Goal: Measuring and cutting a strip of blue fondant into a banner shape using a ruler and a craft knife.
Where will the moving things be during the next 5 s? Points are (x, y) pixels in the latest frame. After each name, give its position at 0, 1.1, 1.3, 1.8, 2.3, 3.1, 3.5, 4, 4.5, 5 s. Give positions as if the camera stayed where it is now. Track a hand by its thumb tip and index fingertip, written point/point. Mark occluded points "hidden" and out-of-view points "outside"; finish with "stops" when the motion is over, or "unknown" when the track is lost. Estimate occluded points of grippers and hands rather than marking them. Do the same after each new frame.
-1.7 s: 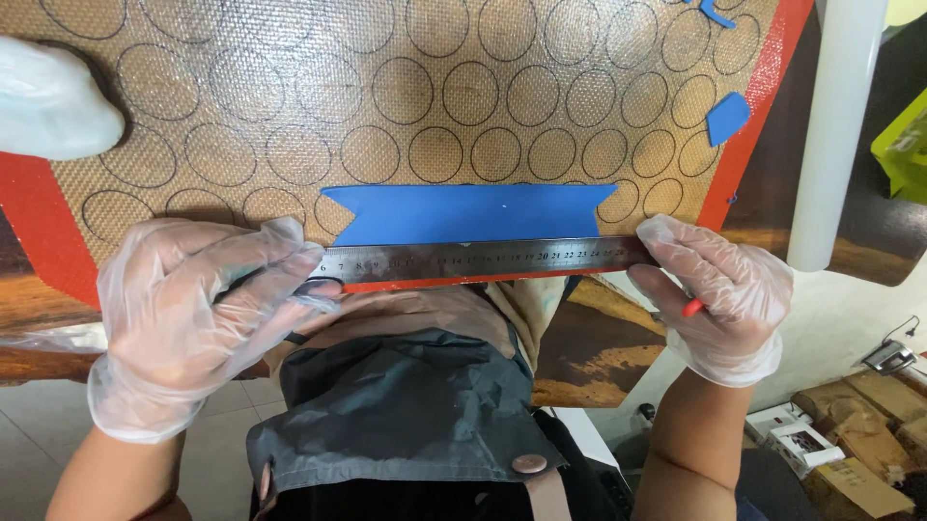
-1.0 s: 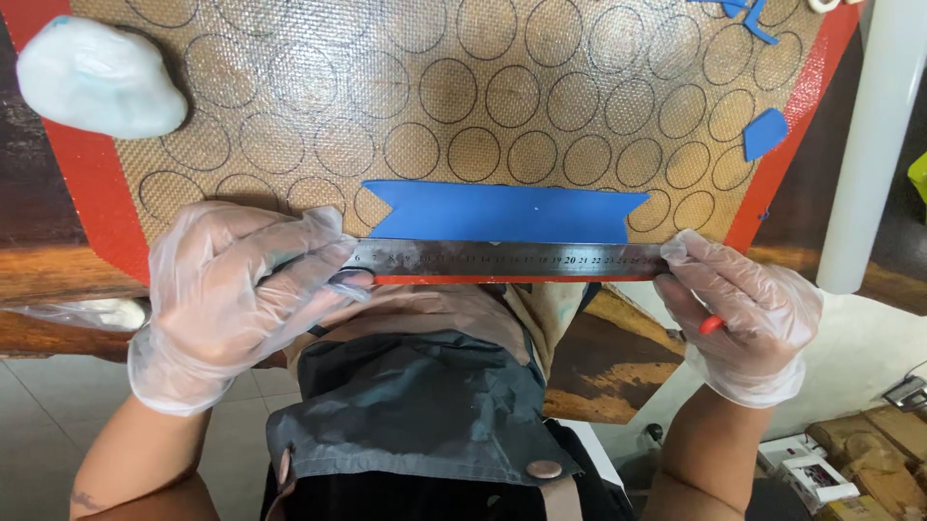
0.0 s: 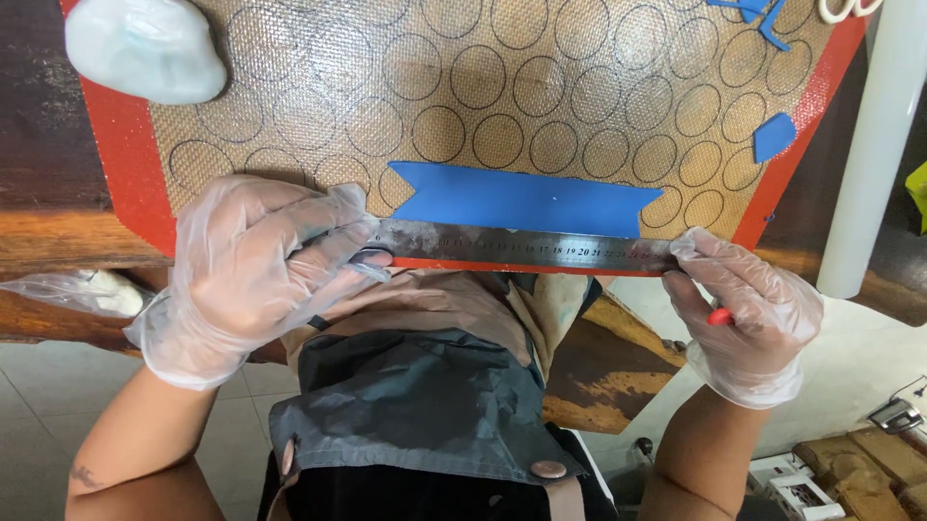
steel ruler: (508, 246) (499, 234) (504, 236) (513, 240) (508, 242) (506, 243) (499, 241) (493, 243) (488, 245) (482, 247)
red-handled craft knife: (720, 316) (724, 310) (848, 391) (648, 367) (554, 324) (574, 317) (607, 320) (643, 321) (685, 335) (728, 343)
left hand: (377, 249)/(360, 221) (493, 265)/(542, 249) (493, 260)/(545, 253) (528, 265)/(547, 262) (517, 266)/(548, 267) (523, 274)/(537, 263) (512, 258)/(544, 258) (504, 256)/(540, 255) (478, 246)/(538, 254) (505, 250)/(532, 256)
right hand: (672, 259)/(695, 262) (677, 272)/(701, 258) (780, 325)/(774, 281) (679, 447)/(629, 361) (571, 389)/(542, 324) (559, 337)/(538, 305) (595, 355)/(572, 312) (636, 301)/(613, 272) (666, 354)/(658, 334) (716, 366)/(702, 336)

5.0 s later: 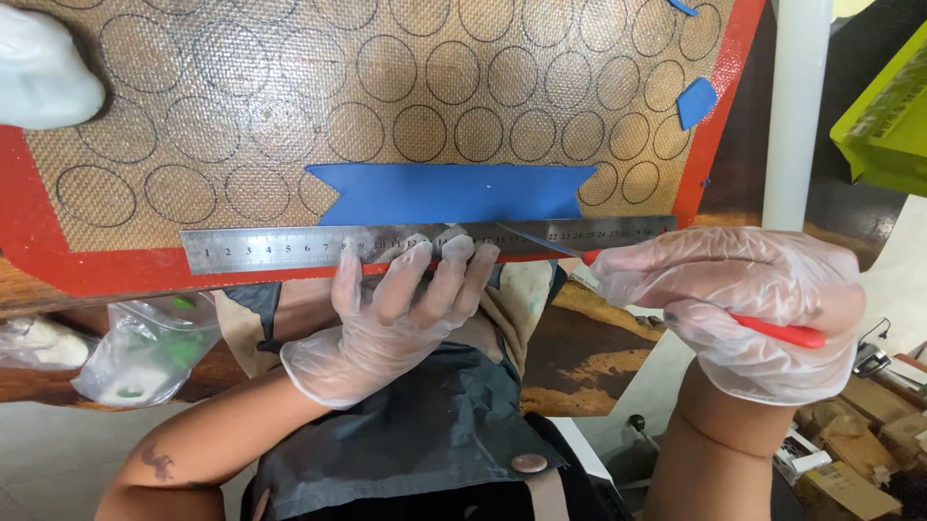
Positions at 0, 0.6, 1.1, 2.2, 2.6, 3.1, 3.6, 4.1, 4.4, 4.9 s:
steel ruler: (442, 242) (449, 238) (451, 239) (464, 245) (500, 276) (506, 259) (704, 106) (746, 101) (757, 105) (779, 111)
red-handled craft knife: (678, 297) (725, 295) (741, 294) (638, 277) (626, 271) (714, 316) (752, 298) stops
thin blue fondant sliver: hidden hidden hidden hidden (402, 218) (406, 219) (409, 220) (413, 221) (485, 187) (621, 123)
left hand: (468, 243)/(489, 243) (461, 245)/(488, 239) (459, 246)/(485, 239) (441, 271)/(446, 255) (354, 253)/(319, 200) (196, 233)/(172, 206) (457, 242)/(480, 210) (445, 254)/(479, 250) (409, 266)/(429, 260) (669, 76)/(747, 30)
right hand: (668, 320)/(655, 294) (760, 301)/(732, 280) (746, 315)/(748, 305) (588, 260)/(613, 198) (593, 252)/(610, 223) (651, 284)/(687, 265) (695, 271)/(742, 252) stops

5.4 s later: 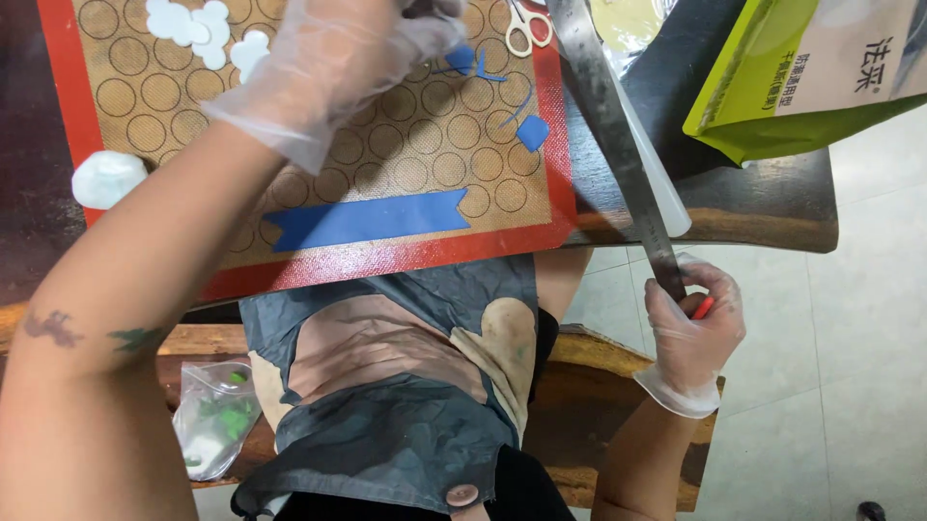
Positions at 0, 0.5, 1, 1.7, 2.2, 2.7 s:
steel ruler: (614, 137) (664, 75) (624, 107) stops
red-handled craft knife: (702, 307) (784, 228) (534, 235) (460, 210) (442, 212) (434, 185)
blue fondant banner: (369, 219) (369, 219) (369, 219) (378, 221) (378, 223) (356, 233)
left hand: (449, 40)/(448, 18) (341, 256)/(322, 168) (351, 257)/(333, 192) (358, 243)/(340, 209) (351, 231)/(343, 223) (305, 247)/(297, 242)
right hand: (655, 287)/(685, 271) (730, 210)/(768, 194) (522, 212)/(503, 159) (434, 226)/(437, 178) (405, 238)/(392, 180) (413, 221)/(415, 204)

